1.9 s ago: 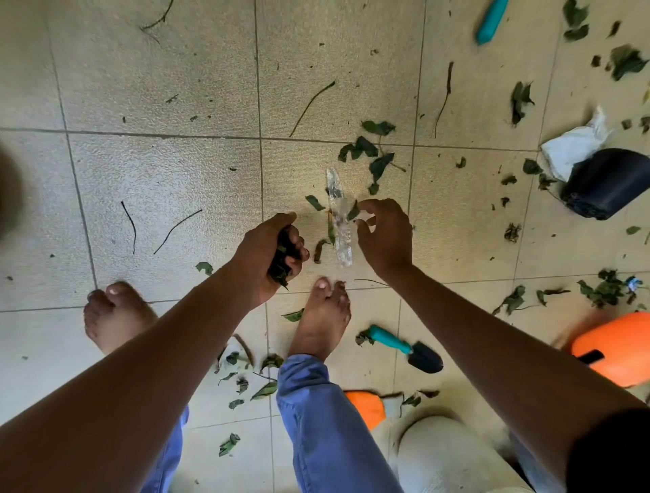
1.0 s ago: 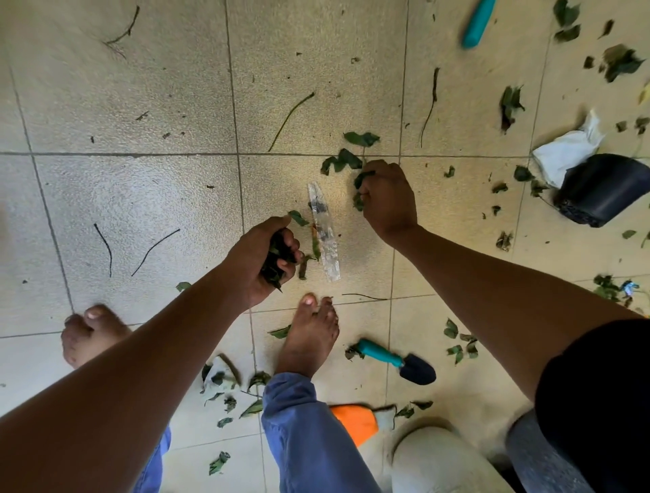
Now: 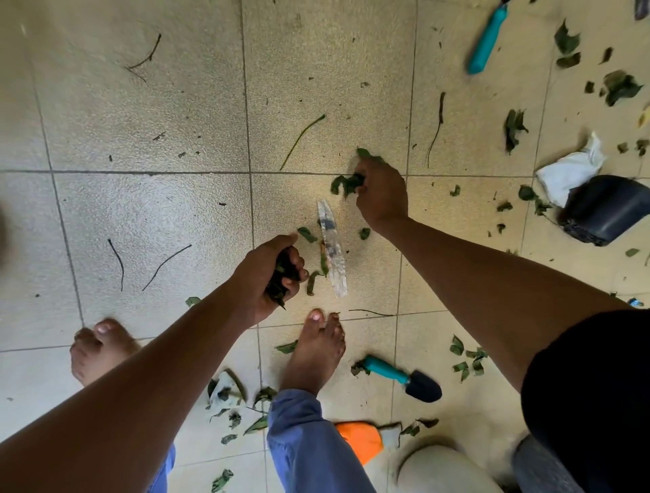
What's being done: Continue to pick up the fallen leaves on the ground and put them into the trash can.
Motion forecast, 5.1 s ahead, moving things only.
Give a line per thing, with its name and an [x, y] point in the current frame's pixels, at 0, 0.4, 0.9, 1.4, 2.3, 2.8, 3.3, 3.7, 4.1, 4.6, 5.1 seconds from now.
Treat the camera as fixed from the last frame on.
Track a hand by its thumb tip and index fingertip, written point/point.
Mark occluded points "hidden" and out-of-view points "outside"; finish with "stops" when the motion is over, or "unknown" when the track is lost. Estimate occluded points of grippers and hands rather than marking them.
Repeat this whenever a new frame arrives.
bunch of green leaves: [281, 278] [275, 285] [278, 280] [264, 265] [227, 269] [245, 278] [242, 288] [246, 291] [246, 296] [228, 273] [207, 268]
sprig of dark green leaves: [353, 182] [361, 177] [354, 158] [281, 187] hidden hidden hidden hidden hidden hidden hidden
green leaf: [366, 155] [366, 155] [357, 156] [285, 186] hidden hidden hidden hidden hidden hidden hidden
curled green leaf: [339, 185] [339, 185] [339, 185] [339, 185] [339, 185] [339, 185] hidden hidden hidden [233, 260] hidden
left hand: [298, 238]/[293, 261] [292, 247]/[286, 271] [292, 242]/[287, 264] [271, 223]/[276, 239] [246, 237]/[235, 258] [263, 245]/[246, 262] [259, 253]/[243, 272] [264, 258]/[248, 276] [263, 264]/[247, 281] [237, 237]/[226, 254] [222, 236]/[213, 263]
right hand: [365, 191]/[357, 172] [371, 182]/[372, 176] [367, 163]/[360, 157] [293, 201]/[298, 190] [250, 303]/[237, 289] [352, 201]/[339, 176] [349, 198]/[338, 194] [370, 227]/[363, 217] [366, 240]/[360, 233] [248, 257]/[246, 251] [219, 307]/[218, 303]

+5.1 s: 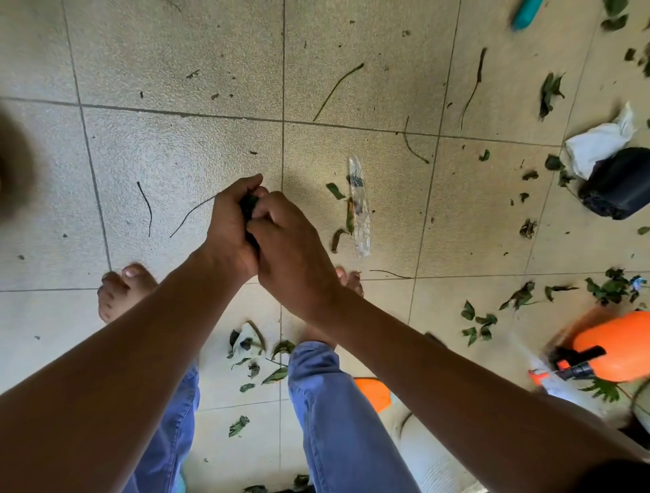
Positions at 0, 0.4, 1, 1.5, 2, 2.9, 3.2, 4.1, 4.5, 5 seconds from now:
bunch of green leaves: [249, 208] [252, 226] [254, 247] [266, 248] [267, 249] [250, 255] [239, 258] [229, 276] [226, 284] [216, 295]
clear plastic wrapper: [359, 206] [359, 206] [382, 177] [402, 198] stops
small green leaf: [335, 190] [335, 190] [335, 190] [335, 190] [335, 190] [330, 195] [332, 197] [320, 239] [316, 247] [282, 254]
broad green leaf: [305, 248] [305, 248] [305, 248] [305, 248] [305, 248] [305, 248] [305, 248] [305, 248] [305, 248] [279, 255]
left hand: [265, 177]/[255, 203] [259, 192]/[249, 209] [266, 214]/[256, 230] [278, 215]/[269, 232] [280, 217]/[271, 234] [264, 222]/[254, 238] [252, 225]/[243, 241] [244, 243]/[232, 261] [240, 250]/[228, 270] [231, 260]/[218, 281]
right hand: [260, 248]/[260, 243] [328, 213]/[317, 196] [380, 185]/[388, 181] [375, 197]/[369, 177] [364, 205]/[365, 201] [343, 204]/[336, 199] [343, 204]/[340, 204] [335, 248]/[333, 244] [329, 257]/[333, 244] [290, 265]/[277, 235]

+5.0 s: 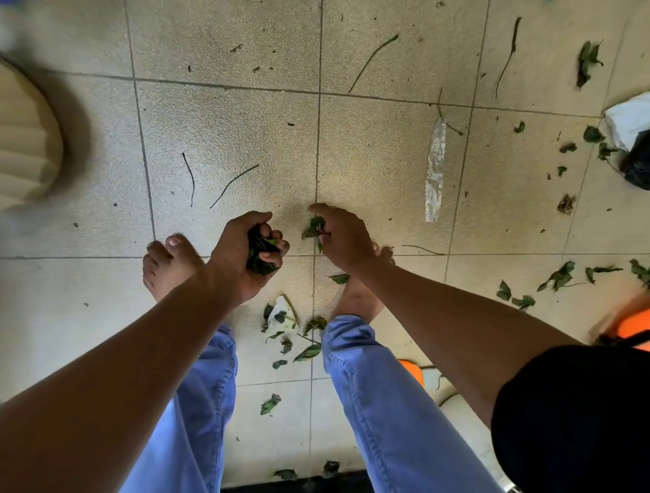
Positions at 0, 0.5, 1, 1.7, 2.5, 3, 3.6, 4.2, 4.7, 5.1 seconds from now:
bunch of green leaves: [261, 251] [243, 248] [272, 185] [167, 201] [149, 192] [179, 153] [253, 196] [284, 290] [245, 291] [249, 298]
small green leaf: [317, 226] [304, 207] hidden hidden hidden hidden hidden hidden hidden hidden
broad green leaf: [314, 228] [305, 211] hidden hidden hidden hidden hidden hidden hidden hidden
left hand: [275, 219]/[264, 235] [254, 213]/[245, 229] [302, 141]/[282, 166] [196, 173]/[167, 182] [176, 165]/[148, 174] [217, 107]/[195, 125] [310, 163]/[263, 168] [335, 274]/[308, 277] [283, 293]/[267, 291] [286, 298]/[270, 298]
right hand: [325, 237]/[313, 207] [315, 212]/[314, 204] [301, 195]/[288, 190] [251, 228]/[243, 218] [260, 222]/[261, 213] [165, 124]/[168, 114] [240, 259]/[239, 243] [266, 395]/[267, 379] [278, 322]/[274, 339] [293, 333]/[286, 336]

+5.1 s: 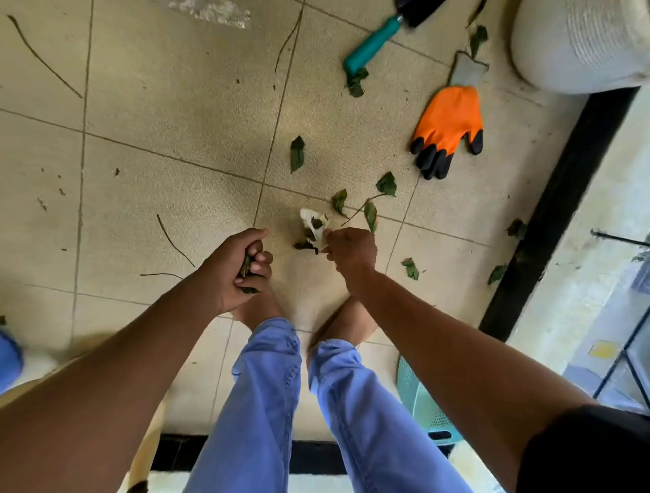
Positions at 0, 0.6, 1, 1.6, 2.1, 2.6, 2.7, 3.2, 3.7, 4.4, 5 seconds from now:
bunch of green leaves: [247, 269] [259, 262] [253, 275] [260, 276] [265, 271] [260, 277] [261, 275] [255, 274] [256, 273] [241, 257] [257, 261]
small crumpled white tissue: [315, 227] [320, 190] [329, 178] [327, 163] [327, 163] [327, 163] [327, 163] [327, 163] [327, 163] [327, 163] [330, 157]
pointed green leaf: [297, 153] [297, 153] [297, 153] [297, 153] [297, 153] [297, 153] [297, 153] [297, 153] [297, 153] [311, 173] [323, 189]
left hand: [268, 232]/[250, 251] [278, 226]/[264, 244] [271, 240]/[258, 260] [278, 240]/[264, 259] [285, 235]/[270, 253] [278, 242]/[263, 260] [279, 241]/[265, 258] [276, 239]/[261, 257] [275, 237]/[260, 255] [260, 221]/[243, 239] [276, 227]/[260, 244]
right hand: [327, 231]/[326, 239] [330, 214]/[333, 191] [347, 187]/[341, 179] [385, 205]/[382, 187] [360, 211]/[352, 207] [353, 199]/[346, 191] [341, 216]/[335, 198] [345, 229]/[333, 224] [328, 240]/[319, 229] [297, 167]/[286, 159] [334, 199]/[322, 176]

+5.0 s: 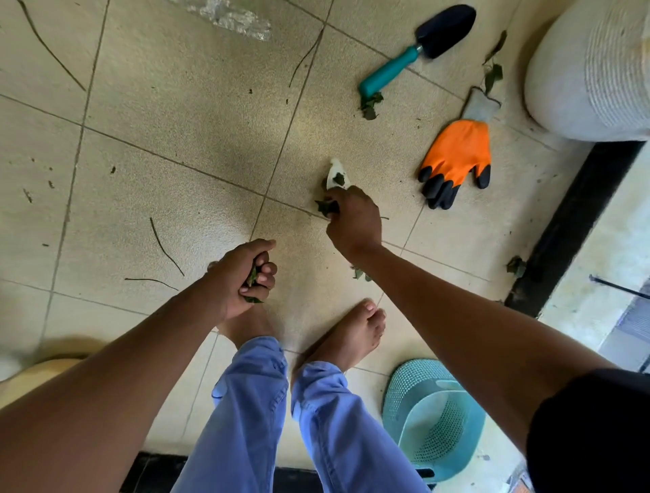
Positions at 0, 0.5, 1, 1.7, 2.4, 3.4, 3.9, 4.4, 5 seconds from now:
bunch of green leaves: [252, 278] [259, 288] [262, 295] [277, 305] [307, 306] [299, 308] [319, 298] [470, 290] [417, 332]
small crumpled white tissue: [337, 177] [383, 191] [336, 216] stops
pointed green leaf: [326, 207] [356, 221] [392, 268] [414, 249] [404, 305] [360, 274] [431, 274] hidden hidden
left hand: [274, 244]/[257, 261] [282, 253]/[264, 271] [286, 263]/[269, 280] [302, 274]/[287, 290] [334, 278]/[319, 293] [322, 281]/[308, 297] [320, 256]/[311, 273] [500, 236]/[501, 271] [454, 271]/[447, 313]
right hand: [337, 220]/[327, 195] [362, 229]/[362, 205] [392, 275]/[391, 263] [410, 252]/[416, 251] [413, 312]/[410, 304] [370, 272]/[364, 265] [412, 278]/[417, 272] [525, 305]/[494, 279] [468, 386]/[456, 343]

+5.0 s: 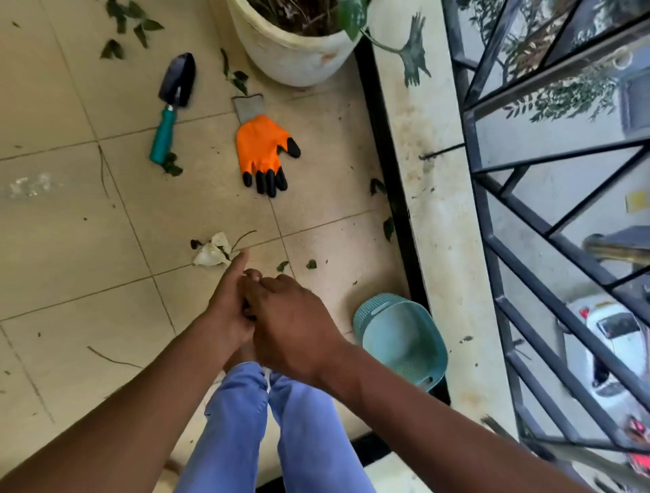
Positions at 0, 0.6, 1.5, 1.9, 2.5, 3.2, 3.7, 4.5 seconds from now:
bunch of green leaves: [247, 305] [247, 303] [254, 301] [285, 280] [267, 281] [255, 261] [156, 237] [43, 250]
dark green leaf: [389, 228] [389, 228] [389, 228] [390, 223] [374, 193] [283, 224] hidden hidden
dark curled leaf: [377, 186] [377, 186] [377, 186] [377, 186] [376, 186] [279, 219] hidden hidden
left hand: [252, 247]/[258, 279] [253, 270]/[251, 287] [263, 271]/[259, 287] [294, 253]/[290, 267] [279, 254]/[272, 267] [259, 229]/[259, 244] [158, 182]/[172, 206] [62, 207]/[54, 212]
right hand: [252, 324]/[248, 300] [314, 269]/[310, 266] [306, 264]/[301, 261] [385, 247]/[385, 236] [381, 203]/[383, 176] [286, 220]/[279, 214] [151, 232]/[130, 223] [43, 250]/[24, 248]

